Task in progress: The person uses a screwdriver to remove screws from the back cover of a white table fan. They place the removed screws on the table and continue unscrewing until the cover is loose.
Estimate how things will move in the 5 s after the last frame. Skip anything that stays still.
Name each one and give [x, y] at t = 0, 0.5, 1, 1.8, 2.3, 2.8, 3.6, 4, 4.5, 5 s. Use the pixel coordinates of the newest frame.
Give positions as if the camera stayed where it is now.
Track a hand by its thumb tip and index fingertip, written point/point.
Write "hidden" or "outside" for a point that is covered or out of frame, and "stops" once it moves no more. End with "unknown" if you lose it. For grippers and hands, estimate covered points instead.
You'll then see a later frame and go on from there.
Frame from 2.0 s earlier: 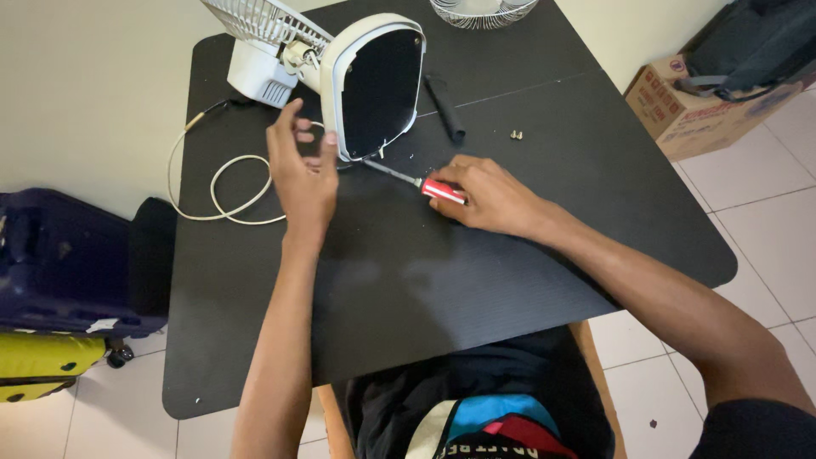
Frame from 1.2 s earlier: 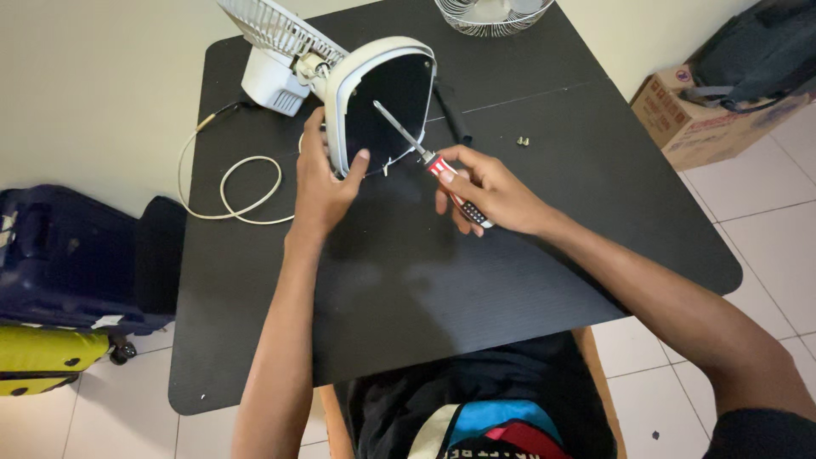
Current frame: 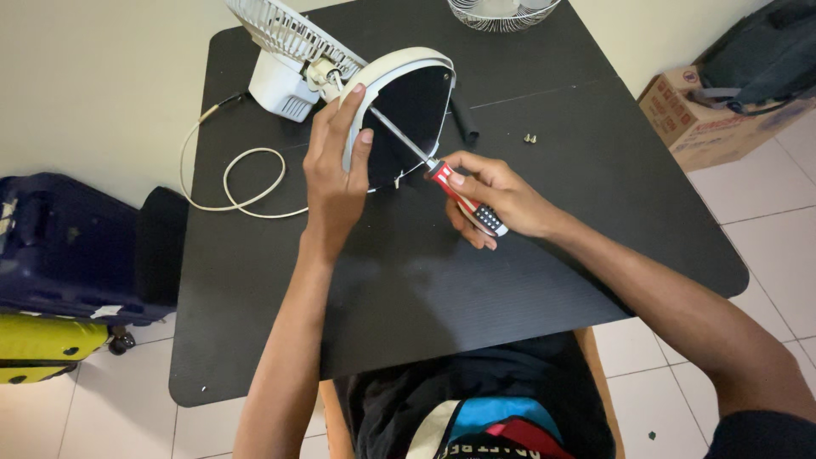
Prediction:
screwdriver with stars-and-stripes handle: [441, 172] [443, 169] [445, 166] [442, 172] [439, 167] [434, 174] [425, 167] [429, 172] [428, 169] [426, 158]
left hand: [366, 128]/[360, 88] [361, 128]/[339, 81] [368, 129]/[347, 83] [367, 129]/[345, 85] [364, 123]/[338, 88] [360, 123]/[337, 91] [385, 147]/[393, 121] [379, 132]/[381, 120] [366, 136]/[364, 95] [349, 124]/[327, 75]
right hand: [455, 171]/[431, 182] [468, 157]/[425, 180] [444, 165]/[417, 155] [434, 180]/[417, 145] [451, 145]/[399, 149] [425, 169]/[400, 143] [398, 202]/[402, 137] [455, 178]/[416, 140] [481, 183]/[426, 187] [449, 186]/[421, 154]

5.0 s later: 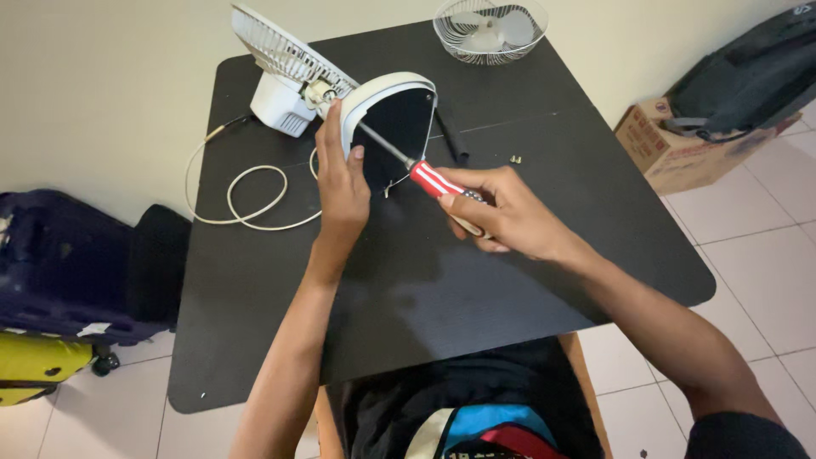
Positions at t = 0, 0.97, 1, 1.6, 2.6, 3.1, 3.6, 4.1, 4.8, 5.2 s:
screwdriver with stars-and-stripes handle: [423, 173] [424, 152] stops
right hand: [445, 199]/[418, 170] [449, 166]/[453, 120] [449, 167]/[457, 117] [449, 168]/[454, 146] [451, 176]/[483, 113] [457, 178]/[467, 122] [449, 185]/[443, 156] [450, 180]/[455, 139] [451, 181]/[455, 142] [444, 183]/[449, 143]

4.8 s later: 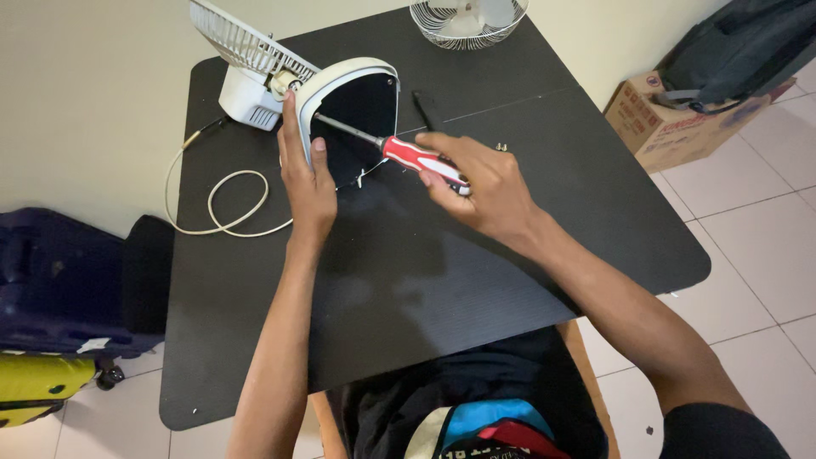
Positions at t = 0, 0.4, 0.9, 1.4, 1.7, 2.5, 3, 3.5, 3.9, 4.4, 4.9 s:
left hand: [314, 134]/[287, 91] [313, 136]/[288, 91] [315, 136]/[287, 90] [312, 135]/[286, 90] [313, 137]/[288, 92] [310, 137]/[286, 92] [308, 136]/[283, 89] [308, 136]/[282, 89] [308, 137]/[285, 91] [314, 140]/[302, 98] [316, 143]/[320, 113]
right hand: [426, 175]/[426, 135] [417, 178]/[419, 136] [417, 176]/[428, 125] [427, 175]/[429, 133] [422, 174]/[431, 133] [426, 167]/[429, 136] [430, 164]/[423, 146] [411, 187]/[421, 138] [423, 172]/[432, 141] [425, 181]/[430, 144] [411, 189]/[404, 161]

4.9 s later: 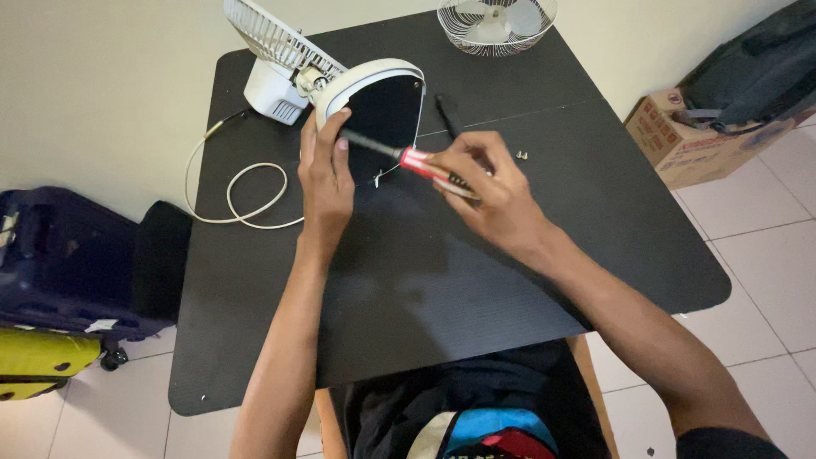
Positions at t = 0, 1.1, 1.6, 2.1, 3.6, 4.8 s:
screwdriver with stars-and-stripes handle: [413, 159] [426, 144] stops
left hand: [341, 138]/[347, 108] [336, 135]/[323, 93] stops
right hand: [434, 188]/[430, 159] [447, 171]/[452, 139] [443, 173]/[450, 141] [451, 166]/[450, 144] [451, 159]/[452, 140] [465, 153]/[444, 149]

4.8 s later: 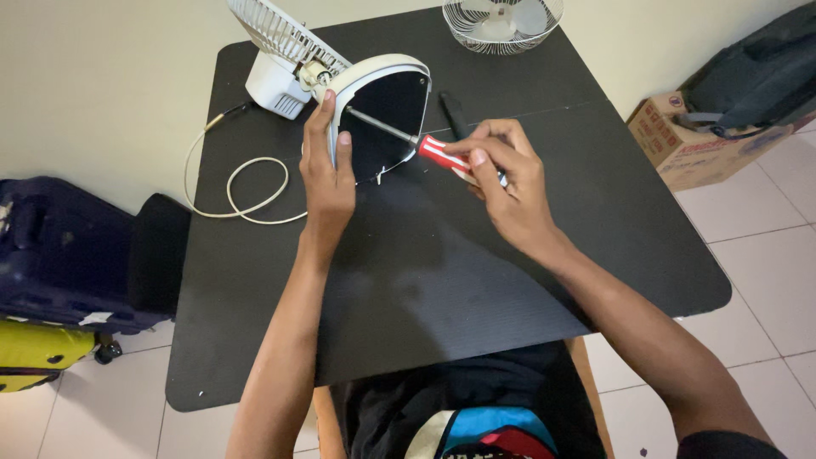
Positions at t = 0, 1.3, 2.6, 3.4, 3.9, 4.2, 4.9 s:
screwdriver with stars-and-stripes handle: [431, 148] [436, 144] [434, 143] [425, 151] [426, 148] [434, 147] [431, 171]
left hand: [343, 134]/[331, 93] [343, 132]/[328, 93] [344, 133]/[336, 95] [342, 132]/[330, 91] [345, 136]/[345, 100] [346, 134]/[347, 100] [331, 133]/[318, 93]
right hand: [473, 154]/[452, 149] [469, 159]/[470, 139] [458, 163]/[468, 137] [460, 171]/[452, 145] [449, 186]/[439, 160] [451, 179]/[457, 139] [459, 187]/[460, 163]

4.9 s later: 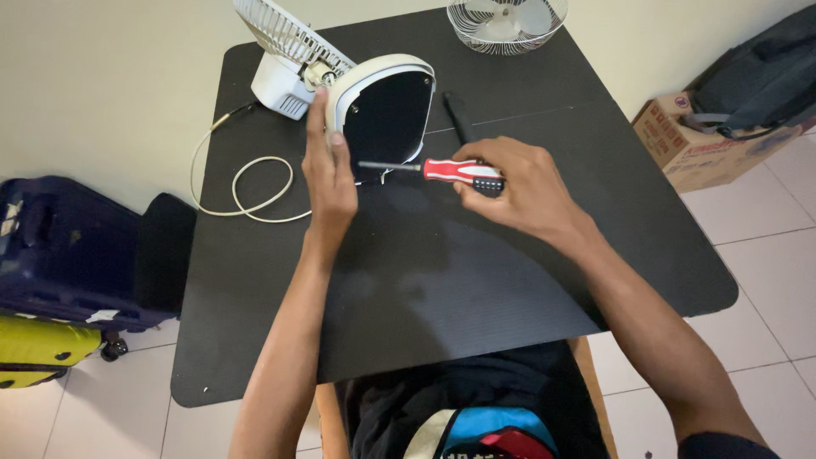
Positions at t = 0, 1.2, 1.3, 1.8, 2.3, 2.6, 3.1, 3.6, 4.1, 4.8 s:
screwdriver with stars-and-stripes handle: [433, 170] [409, 209] stops
small metal screw: [354, 110] [354, 110] [354, 110] [354, 109] [356, 107] [354, 108] [352, 110] [384, 147] [407, 174] hidden
left hand: [333, 132]/[321, 92] [331, 128]/[323, 95] [331, 128]/[323, 93] [332, 129]/[323, 94] [329, 129]/[323, 94] [329, 128]/[321, 94] [331, 129]/[323, 94] [329, 128]/[323, 94] [332, 130]/[323, 95] [356, 140]/[341, 104]
right hand: [461, 186]/[462, 162] [387, 145]/[382, 146] [376, 123]/[370, 128] [362, 102]/[356, 113] [361, 101]/[363, 121] [363, 101]/[348, 120] [354, 117]/[363, 112] [352, 124]/[354, 127] [417, 159]/[412, 157] [441, 167]/[438, 159]

